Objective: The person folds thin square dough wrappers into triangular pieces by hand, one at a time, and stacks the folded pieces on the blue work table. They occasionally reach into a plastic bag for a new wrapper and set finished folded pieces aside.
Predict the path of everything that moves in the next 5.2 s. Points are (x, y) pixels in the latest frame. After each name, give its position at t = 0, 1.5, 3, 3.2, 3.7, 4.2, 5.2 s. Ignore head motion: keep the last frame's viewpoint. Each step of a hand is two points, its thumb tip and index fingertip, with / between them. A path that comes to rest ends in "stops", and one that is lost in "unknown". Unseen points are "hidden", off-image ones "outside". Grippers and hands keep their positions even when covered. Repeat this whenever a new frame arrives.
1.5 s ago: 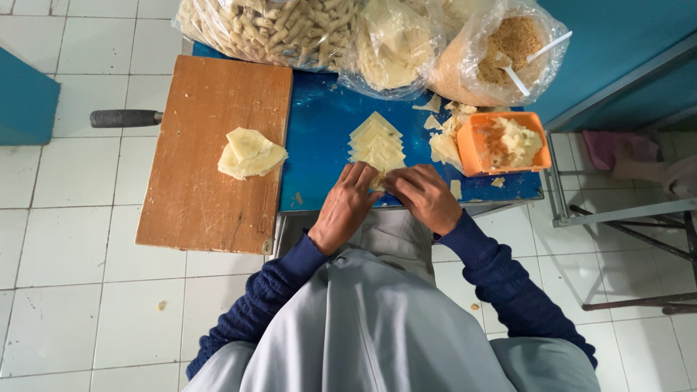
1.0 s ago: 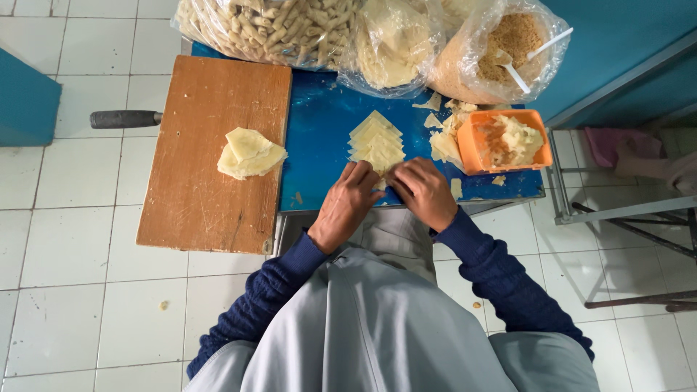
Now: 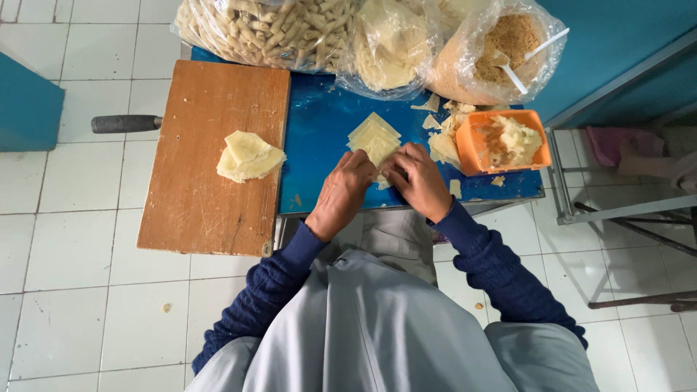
white plastic spoon: (512, 74) (512, 74) (512, 74) (512, 74) (512, 74) (505, 75) (494, 76)
thin dough wrapper: (379, 167) (379, 169) (376, 154) (374, 151) (397, 127) hidden hidden
left hand: (368, 178)/(372, 176) (371, 171)/(371, 166) (378, 195)/(380, 173) (379, 196)/(383, 173) (382, 198)/(388, 175) (382, 183)/(377, 177) (360, 172)/(355, 167)
right hand: (385, 172)/(386, 166) (382, 176)/(386, 166) (385, 160)/(378, 144) (384, 155)/(377, 146) (404, 117)/(393, 112) outside (511, 91)/(511, 82)

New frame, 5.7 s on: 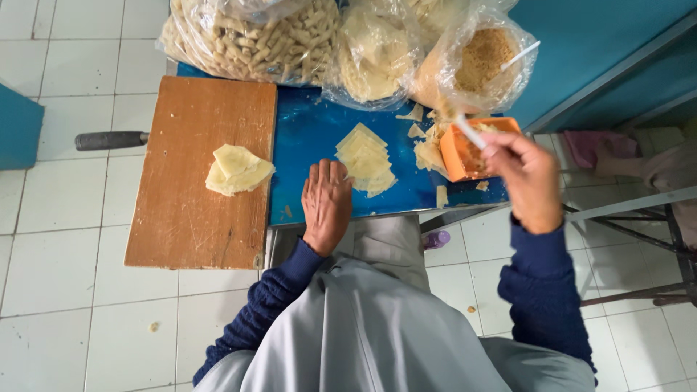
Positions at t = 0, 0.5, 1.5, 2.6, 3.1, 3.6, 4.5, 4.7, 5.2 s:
white plastic spoon: (466, 128) (392, 180) (478, 91) stops
left hand: (349, 182)/(343, 176) (349, 180)/(348, 179) (364, 184)/(363, 173) (363, 191)/(366, 173) (362, 186)/(366, 172) (365, 183)/(367, 175) (365, 176)/(363, 173) (363, 170)/(362, 170) (362, 170)/(363, 166)
right hand: (487, 151)/(482, 139) (419, 193)/(412, 183) (467, 126)/(462, 113) (394, 174)/(395, 171) (391, 180)/(384, 172) (385, 169)/(384, 166) (374, 179)/(374, 170) (375, 173)/(372, 168) (372, 171)/(375, 164)

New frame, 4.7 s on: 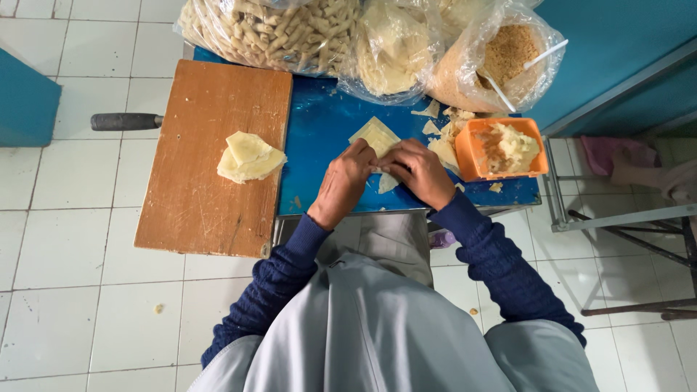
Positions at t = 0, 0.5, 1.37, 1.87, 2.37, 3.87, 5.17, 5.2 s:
white plastic spoon: (498, 91) (498, 91) (498, 91) (498, 91) hidden (493, 112) (540, 78) (537, 72)
thin dough wrapper: (377, 164) (376, 164) (375, 146) (387, 125) hidden hidden hidden hidden
left hand: (373, 165)/(372, 164) (373, 165)/(373, 161) (373, 188)/(377, 163) (381, 192)/(386, 167) (380, 189)/(379, 171) (360, 163)/(356, 155) (372, 173)/(372, 153) (371, 172)/(372, 152)
right hand: (385, 168)/(382, 163) (382, 166)/(386, 159) (401, 149)/(378, 124) (379, 114)/(373, 86) unknown

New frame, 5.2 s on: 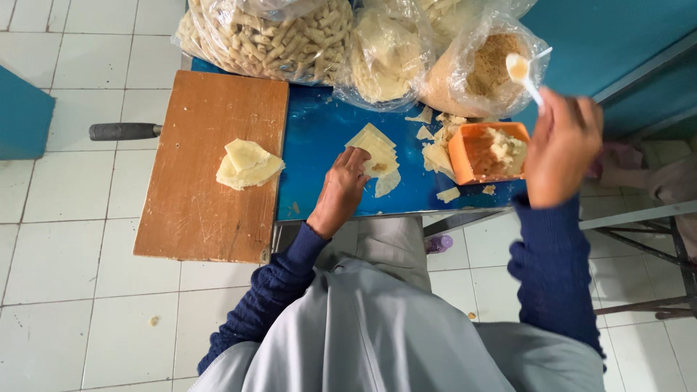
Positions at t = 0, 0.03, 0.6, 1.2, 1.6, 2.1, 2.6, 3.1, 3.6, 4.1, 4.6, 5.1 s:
white plastic spoon: (528, 84) (525, 78) (489, 85) stops
torn dough wrapper scrap: (387, 183) (387, 183) (387, 183) (387, 183) (384, 185) (405, 167) hidden hidden hidden hidden hidden hidden
left hand: (368, 179)/(368, 159) (367, 178)/(368, 159) (369, 177)/(371, 158) (374, 180)/(372, 159) (373, 177)/(372, 159) (373, 175)/(372, 157) (372, 176)/(371, 158) (373, 182)/(371, 159) (376, 185)/(374, 160) (366, 154)/(368, 154) (364, 165)/(368, 159) (369, 160)/(368, 157)
right hand: (543, 113)/(538, 95) (539, 107)/(536, 88) (405, 173)/(399, 160) (397, 174)/(397, 149) (382, 190)/(390, 175) (415, 171)/(414, 167) (433, 172)/(427, 160) (400, 166)/(403, 166) (388, 171)/(384, 165) (380, 158)/(378, 152) (379, 165)/(378, 159) (377, 165)/(380, 157)

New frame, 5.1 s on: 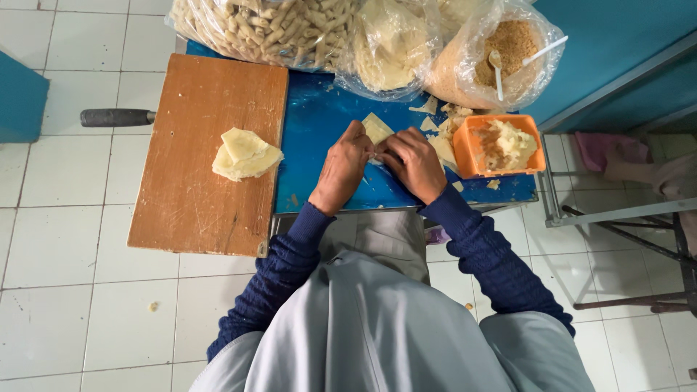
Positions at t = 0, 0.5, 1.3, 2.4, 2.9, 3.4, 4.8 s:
white plastic spoon: (498, 75) (498, 75) (498, 75) (498, 75) (498, 75) (498, 75) (512, 78)
thin dough wrapper: (375, 155) (376, 151) (373, 129) hidden hidden hidden hidden
left hand: (370, 151)/(370, 148) (373, 147)/(370, 145) (373, 168)/(376, 148) (387, 175)/(393, 151) (378, 180)/(385, 158) (375, 178)/(380, 158) (370, 174)/(373, 159)
right hand: (378, 155)/(382, 148) (379, 150)/(382, 143) (389, 129)/(367, 104) unknown

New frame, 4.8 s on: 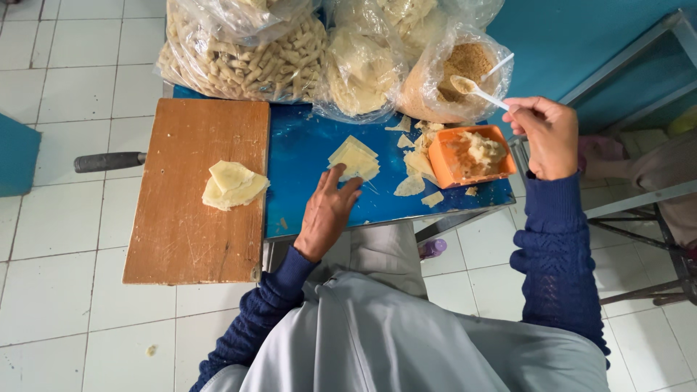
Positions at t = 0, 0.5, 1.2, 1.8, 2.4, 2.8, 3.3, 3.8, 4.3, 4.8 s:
white plastic spoon: (479, 93) (465, 99) (389, 154) (378, 167) (506, 80) (467, 94) stops
left hand: (358, 193)/(359, 179) (346, 181)/(339, 167) (347, 174)/(336, 168) (342, 170)/(337, 166) (341, 167)/(341, 164) (345, 171)/(343, 162) (349, 170)/(347, 158) (363, 185)/(356, 162) (348, 159)/(354, 157) (358, 167)/(357, 161)
right hand: (514, 107)/(508, 102) (492, 109)/(486, 100) (425, 160)/(417, 156) (413, 168)/(403, 162) (536, 112)/(526, 97) (391, 163)/(387, 155) (384, 166)/(379, 161) (374, 166)/(374, 163) (365, 154)/(366, 151) (369, 168)/(362, 156)

